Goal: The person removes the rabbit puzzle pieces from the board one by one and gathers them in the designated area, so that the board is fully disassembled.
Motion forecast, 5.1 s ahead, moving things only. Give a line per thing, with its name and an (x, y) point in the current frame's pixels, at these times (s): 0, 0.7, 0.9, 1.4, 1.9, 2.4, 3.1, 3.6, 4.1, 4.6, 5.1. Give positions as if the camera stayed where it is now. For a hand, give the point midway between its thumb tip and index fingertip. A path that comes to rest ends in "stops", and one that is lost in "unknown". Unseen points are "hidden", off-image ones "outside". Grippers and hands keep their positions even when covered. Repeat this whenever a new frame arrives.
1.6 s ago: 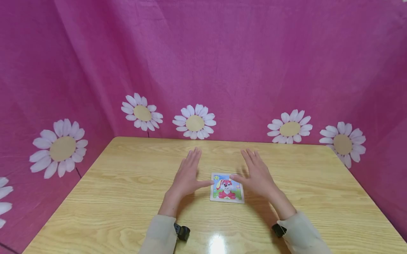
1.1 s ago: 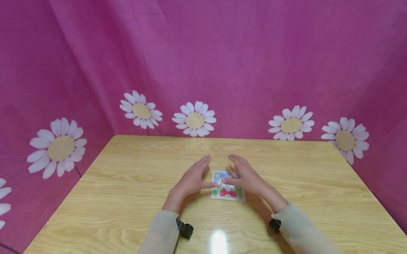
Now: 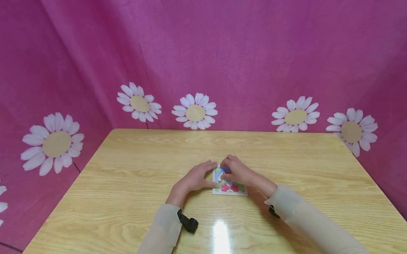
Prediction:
blue puzzle piece with yellow sun: (218, 170) (218, 170) (218, 170) (218, 170) (218, 170) (218, 169) (219, 169) (226, 169) (236, 170) (246, 170) (255, 171)
right hand: (223, 170) (222, 169) (221, 169) (222, 169) (221, 169) (222, 167) (224, 165) (231, 165) (240, 165) (250, 165) (258, 166)

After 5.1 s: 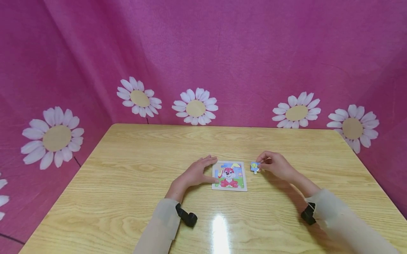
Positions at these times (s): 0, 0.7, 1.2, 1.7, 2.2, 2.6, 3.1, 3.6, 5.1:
right hand: (258, 162) (258, 163) (258, 163) (248, 163) (233, 163) (226, 164) (225, 165) (225, 166) (229, 162)

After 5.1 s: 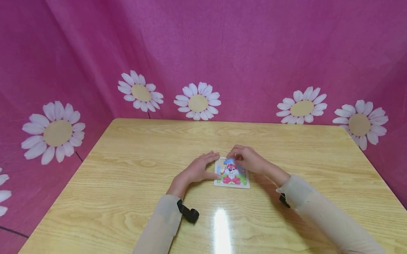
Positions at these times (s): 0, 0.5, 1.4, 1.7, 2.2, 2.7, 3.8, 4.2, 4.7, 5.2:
blue puzzle piece with pink rabbit head top: (230, 162) (230, 162) (229, 162) (230, 162) (233, 161) (244, 162) (268, 163) (273, 163) stops
right hand: (232, 159) (231, 157) (231, 158) (232, 158) (236, 156) (247, 157) (268, 158) (274, 159) stops

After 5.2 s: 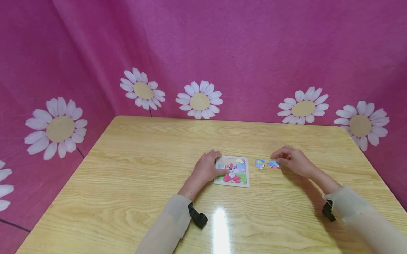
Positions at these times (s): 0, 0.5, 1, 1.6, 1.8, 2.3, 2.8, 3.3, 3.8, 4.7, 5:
blue puzzle piece with pale yellow cloud: (240, 162) (240, 162) (240, 162) (240, 164) (240, 165) (240, 164) (240, 162) (241, 163) (251, 161) (275, 162) (282, 162)
right hand: (273, 157) (259, 156) (242, 162) (240, 165) (241, 165) (241, 163) (241, 161) (243, 157) (251, 156) (275, 156) (282, 157)

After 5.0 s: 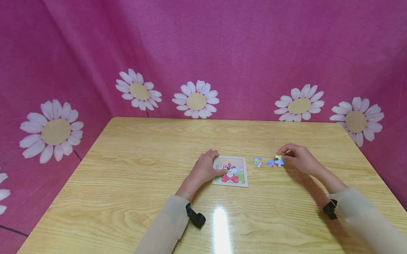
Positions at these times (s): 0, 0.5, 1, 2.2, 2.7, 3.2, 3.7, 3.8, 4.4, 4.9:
blue puzzle piece with pale yellow cloud: (279, 160) (287, 162) (290, 162) hidden (289, 164) stops
right hand: (279, 155) (286, 156) (289, 157) (263, 159) (236, 163) (224, 166) (225, 166) (225, 166) (226, 164) (231, 162)

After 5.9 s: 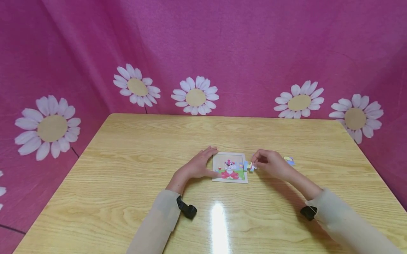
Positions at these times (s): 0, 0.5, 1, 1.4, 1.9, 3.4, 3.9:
light blue puzzle piece with rabbit ear: (249, 167) (257, 168) (260, 170) (260, 171) (260, 171) hidden hidden
right hand: (254, 162) (261, 164) (263, 166) (263, 166) (262, 165) (231, 162) (231, 162)

